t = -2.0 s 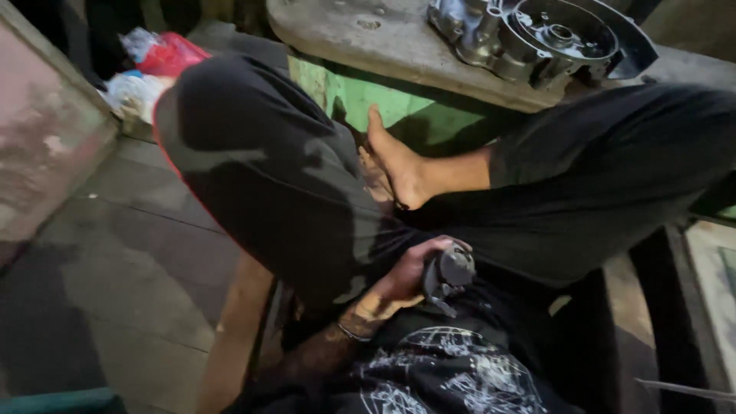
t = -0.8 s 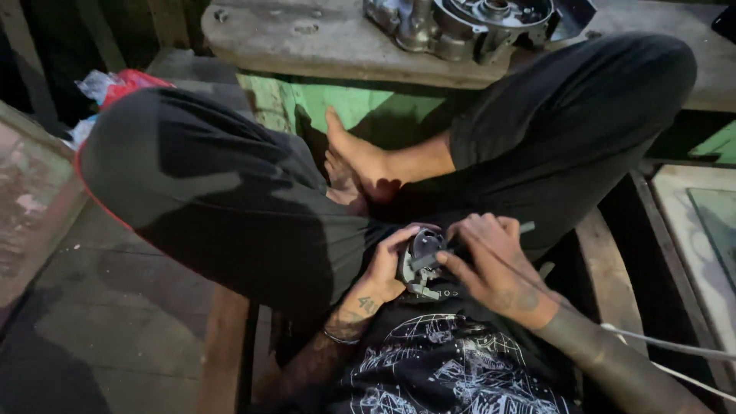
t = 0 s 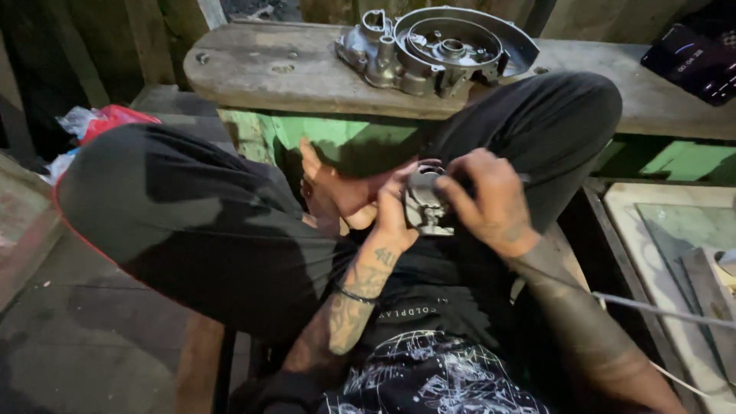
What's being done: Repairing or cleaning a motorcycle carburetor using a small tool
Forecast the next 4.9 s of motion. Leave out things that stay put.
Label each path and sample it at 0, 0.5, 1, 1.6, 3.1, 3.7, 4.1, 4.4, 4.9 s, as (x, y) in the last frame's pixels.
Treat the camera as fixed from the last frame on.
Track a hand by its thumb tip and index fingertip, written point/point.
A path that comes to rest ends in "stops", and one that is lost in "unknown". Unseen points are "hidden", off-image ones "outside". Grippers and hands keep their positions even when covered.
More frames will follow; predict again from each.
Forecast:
small metal carburetor part: (427, 201) (410, 213) (394, 213) (410, 222) (428, 234) stops
gray toothbrush: (471, 183) (460, 198) (493, 194) (485, 197) (500, 187) (471, 211) (485, 200) (464, 216) (478, 202)
left hand: (415, 162)/(430, 165) (392, 185)/(412, 177) (372, 188)/(399, 179) (391, 194)/(416, 191) (417, 205)/(440, 201) stops
right hand: (437, 185)/(450, 177) (431, 205)/(445, 200) (462, 202)/(472, 195) (455, 206)/(469, 202) (462, 201)/(479, 198) (438, 220)/(461, 217) (445, 209)/(470, 208) (432, 226)/(459, 224) (442, 212)/(465, 210)

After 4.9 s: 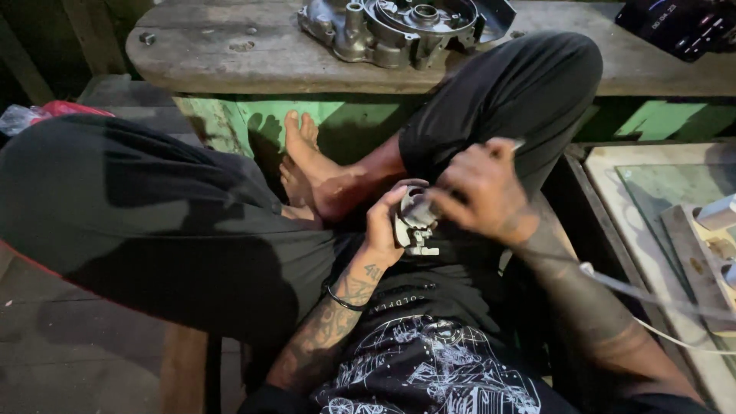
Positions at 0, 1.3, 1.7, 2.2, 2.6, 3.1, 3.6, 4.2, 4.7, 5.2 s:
small metal carburetor part: (414, 221) (417, 220) (417, 220) (417, 222) (395, 203) (410, 212) (411, 215) (414, 218) (420, 225) (420, 228)
gray toothbrush: (465, 179) (484, 167) (480, 167) (465, 184) (468, 188) (475, 176) (489, 169) (468, 199) (477, 207) (467, 219)
left hand: (402, 187)/(422, 181) (404, 189)/(425, 183) (405, 189)/(426, 183) (402, 188)/(419, 180) (374, 179)/(400, 170) (392, 184)/(418, 179) (393, 185)/(420, 179) (400, 184)/(426, 178) (408, 191)/(436, 186) (414, 187)/(437, 184)
right hand: (428, 194)/(452, 189) (443, 179)/(468, 177) (440, 183)/(466, 179) (427, 204)/(448, 197) (434, 200)/(455, 194) (440, 185)/(463, 182) (450, 184)/(470, 179) (436, 220)/(451, 204) (445, 233)/(469, 206) (430, 256)/(449, 216)

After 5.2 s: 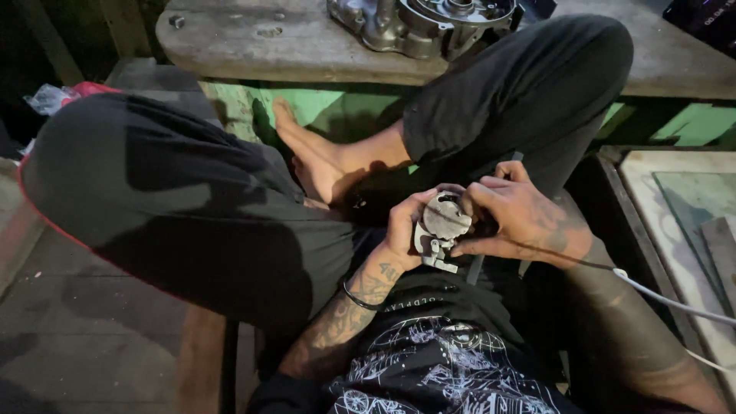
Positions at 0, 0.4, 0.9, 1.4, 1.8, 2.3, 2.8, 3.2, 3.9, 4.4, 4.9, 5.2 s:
small metal carburetor part: (443, 225) (441, 235) (439, 221) (422, 200) (415, 195) (417, 200) (414, 205) (410, 210) (410, 211) (412, 217) (412, 211) (405, 200)
gray toothbrush: (495, 219) (494, 220) (477, 238) (476, 228) (475, 220) (474, 211) (466, 218) (460, 230) (457, 231) (462, 232) (461, 231) (470, 201)
left hand: (439, 183)/(462, 180) (439, 191)/(461, 190) (389, 190)/(431, 166) (441, 211)/(415, 169) (404, 191)/(421, 165) (402, 193)/(430, 170) (404, 200)/(431, 176) (393, 206)/(429, 180) (395, 207)/(431, 182) (395, 211)/(432, 185) (391, 209)/(432, 184) (391, 194)/(417, 171)
right hand: (453, 255)/(476, 215) (448, 268)/(442, 179) (436, 257)/(440, 185) (438, 208)/(438, 200) (461, 196)/(456, 186) (443, 264)/(447, 188) (428, 256)/(432, 193) (420, 262)/(430, 198) (424, 263)/(425, 202) (429, 268)/(429, 203) (422, 264)/(435, 204) (451, 242)/(462, 177)

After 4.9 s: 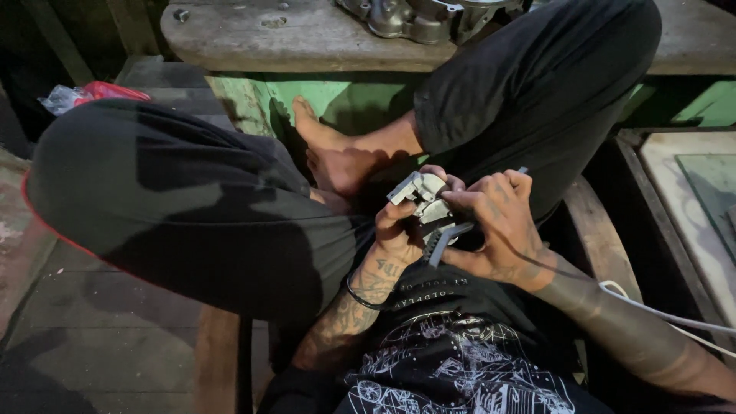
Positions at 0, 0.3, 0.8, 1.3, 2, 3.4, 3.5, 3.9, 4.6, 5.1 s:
gray toothbrush: (473, 222) (482, 191) (520, 162) (505, 180) (507, 181) (468, 216) (468, 219) (472, 211) (469, 209) (468, 204)
left hand: (400, 201)/(442, 174) (400, 186)/(426, 161) (402, 190)/(418, 162) (402, 190)/(424, 162) (412, 194)/(435, 166) (412, 197)/(442, 170) (414, 198)/(444, 170) (415, 197)/(443, 169) (411, 194)/(440, 168) (409, 193)/(435, 163)
right hand: (433, 257)/(445, 195) (463, 234)/(474, 167) (481, 177)/(497, 156) (469, 195)/(488, 186) (466, 201)/(483, 190) (437, 248)/(445, 188) (439, 246)/(445, 189) (429, 245)/(450, 186) (422, 233)/(454, 187) (420, 228)/(457, 192)

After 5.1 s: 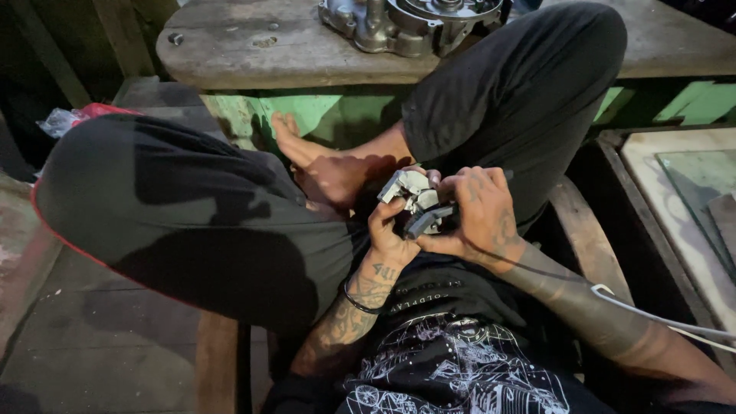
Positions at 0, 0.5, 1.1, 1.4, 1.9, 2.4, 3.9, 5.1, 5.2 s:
gray toothbrush: (455, 207) (457, 213) (451, 212) (453, 216) (449, 220) (448, 216) (479, 187) (490, 177) (470, 195)
right hand: (410, 232)/(444, 196) (425, 249)/(429, 187) (417, 245)/(433, 184) (425, 248)/(427, 186) (417, 252)/(430, 187) (423, 249)/(426, 186) (445, 206)/(468, 190) (459, 184)/(478, 177) (442, 203)/(460, 193)

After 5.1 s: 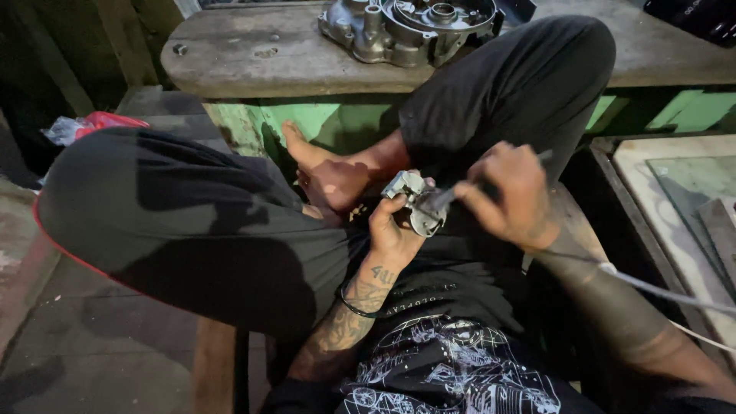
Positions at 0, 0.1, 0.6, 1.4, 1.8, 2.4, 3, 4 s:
gray toothbrush: (485, 184) (466, 201) (489, 170) (495, 169) (500, 169) (462, 199) (468, 192) (493, 173)
left hand: (401, 199)/(416, 177) (403, 201)/(419, 179) (399, 199)/(416, 178) (396, 198)/(414, 179) (393, 193)/(409, 182) (407, 189)/(415, 188) stops
right hand: (455, 190)/(473, 184) (439, 209)/(456, 199) (455, 182)/(475, 176) (458, 182)/(479, 175) (461, 181)/(484, 175) (433, 221)/(452, 205) (437, 215)/(455, 201) (453, 194)/(475, 183)

